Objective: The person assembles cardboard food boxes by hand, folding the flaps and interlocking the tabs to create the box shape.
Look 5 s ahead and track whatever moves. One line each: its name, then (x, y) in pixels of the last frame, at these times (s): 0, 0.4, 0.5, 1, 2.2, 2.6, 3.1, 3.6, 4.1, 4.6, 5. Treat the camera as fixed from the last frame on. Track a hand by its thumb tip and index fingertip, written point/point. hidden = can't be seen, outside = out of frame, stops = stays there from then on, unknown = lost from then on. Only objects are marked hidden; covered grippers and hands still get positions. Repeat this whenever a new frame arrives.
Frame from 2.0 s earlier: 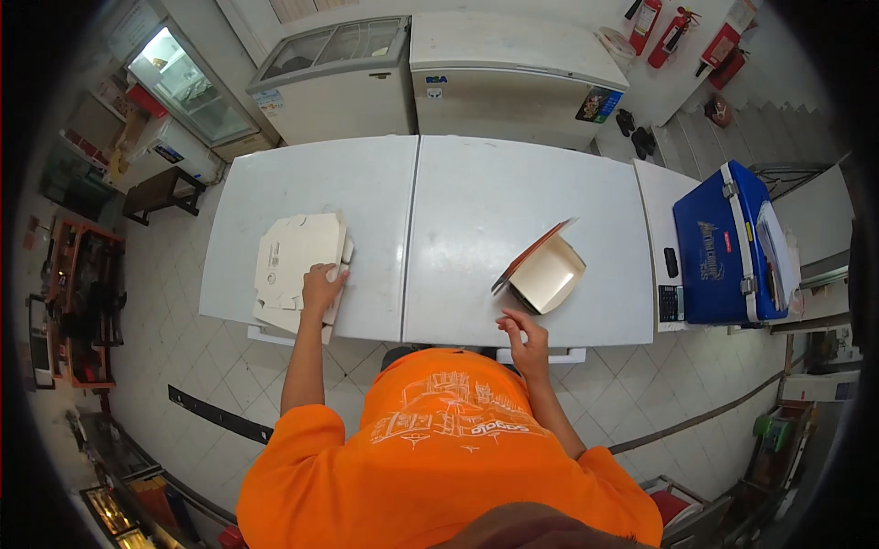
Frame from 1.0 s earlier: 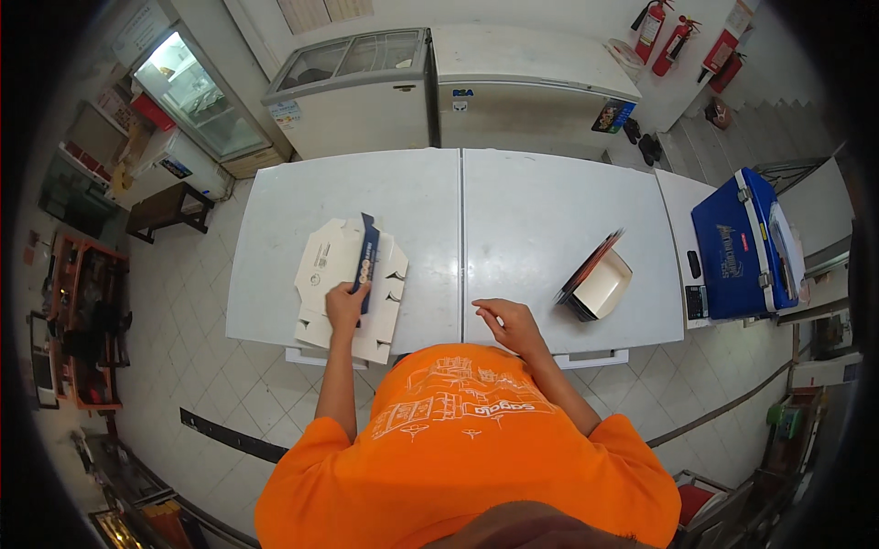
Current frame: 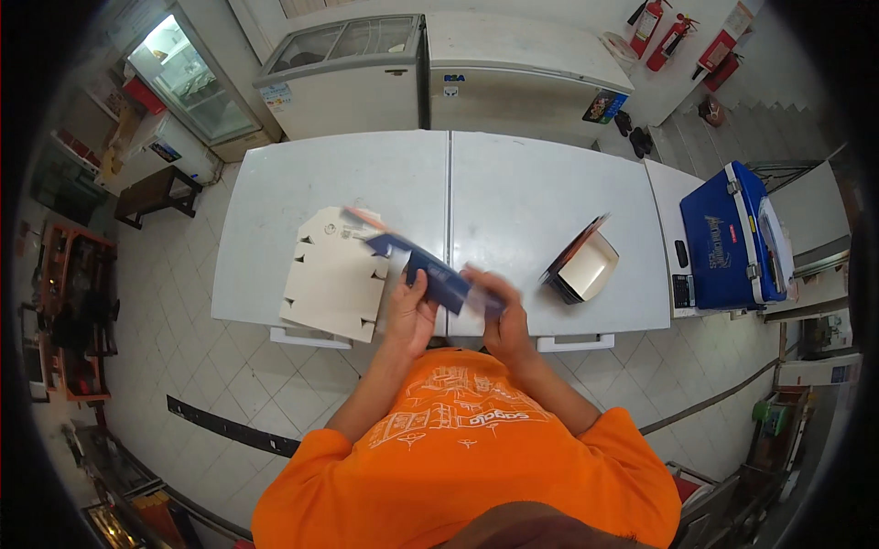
navy and cream cardboard food box: (426, 270) (458, 277) (459, 275) (497, 322) (662, 301) (644, 327) (629, 356) (639, 365) (643, 299) (643, 294) (636, 280)
left hand: (422, 268)/(428, 257) (439, 280)/(459, 274) (445, 285)/(465, 277) (475, 352)/(482, 348) (619, 357)/(610, 318) (603, 355)/(615, 354) (602, 368)/(607, 363) (614, 358)/(615, 359) (622, 303)/(630, 301) (633, 315)/(638, 315) (607, 328)/(615, 322)
right hand: (467, 306)/(457, 273) (478, 318)/(466, 291) (474, 307)/(467, 279) (505, 320)/(500, 302) (676, 326)/(666, 308) (640, 365)/(639, 350) (633, 366)/(636, 356) (632, 353)/(634, 341) (632, 336)/(656, 309) (644, 323)/(661, 306) (632, 334)/(640, 319)

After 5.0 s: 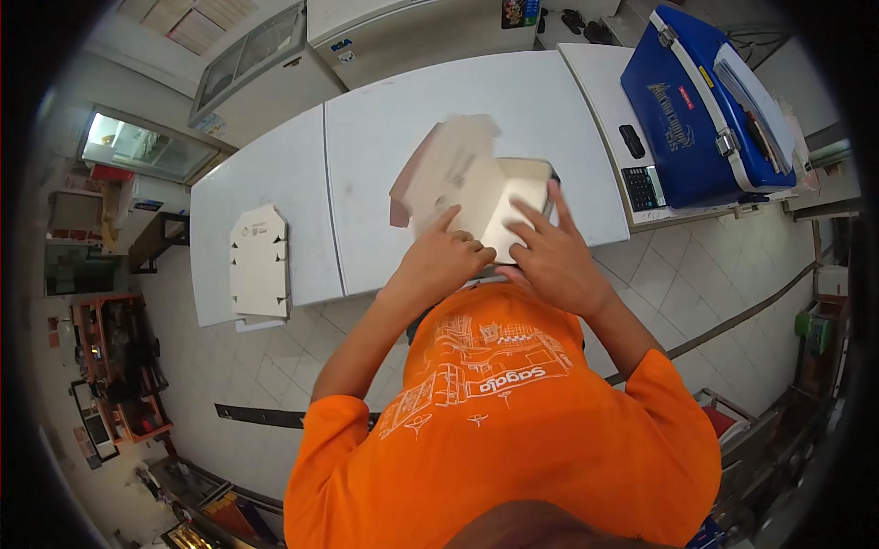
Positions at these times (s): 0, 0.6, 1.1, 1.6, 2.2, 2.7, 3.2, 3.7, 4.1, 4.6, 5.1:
navy and cream cardboard food box: (483, 192) (443, 166) (451, 165) (452, 171) (443, 185) (427, 187) stops
navy and orange cardboard box blank: (260, 264) (260, 264) (260, 264) (260, 264) (260, 264) (259, 261) (264, 260) (264, 259) (266, 257) (214, 253) (222, 251)
left hand: (474, 260)/(487, 250) (443, 224)/(443, 215) (445, 226)/(447, 218) (449, 226)/(458, 215) (333, 243)/(325, 237) (287, 237)/(285, 240) (287, 237)/(290, 241) (288, 237)/(290, 241) (286, 237)/(289, 239) (184, 259)/(196, 254) (184, 260)/(198, 248)
right hand: (505, 263)/(513, 242) (439, 214)/(441, 204) (445, 207)/(442, 198) (441, 208)/(443, 201) (462, 206)/(465, 190) (398, 223)/(398, 214) (362, 237)/(356, 230) (356, 239)/(352, 233) (358, 249)/(355, 243) (364, 256)/(360, 250) (343, 251)/(339, 244)

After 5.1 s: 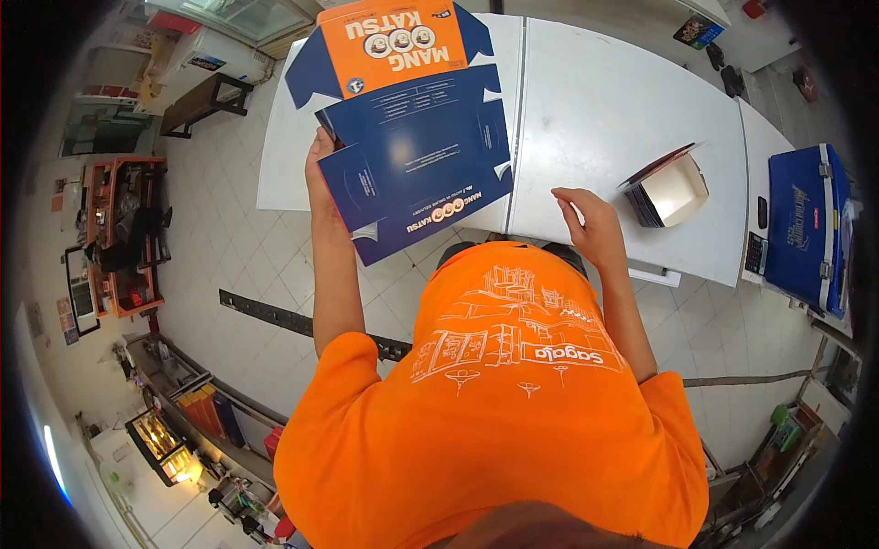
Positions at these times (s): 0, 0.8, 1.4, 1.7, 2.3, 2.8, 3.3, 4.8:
navy and orange cardboard box blank: (408, 130) (541, 164) (544, 174) (550, 164) (544, 126) (437, 164) (431, 165) (528, 119)
left hand: (321, 120)/(347, 111) (478, 124)/(499, 130) (452, 112)/(407, 80) (455, 171)/(459, 157) (498, 198)/(506, 180) (431, 122)/(473, 106) (429, 131)/(473, 106) (439, 151)/(444, 133)
right hand: (562, 199)/(557, 189) (512, 219)/(542, 148) (603, 187)/(597, 166) (613, 203)/(604, 175) (610, 146)/(623, 137) (501, 246)/(479, 191) (521, 220)/(506, 171) (598, 159)/(589, 149)

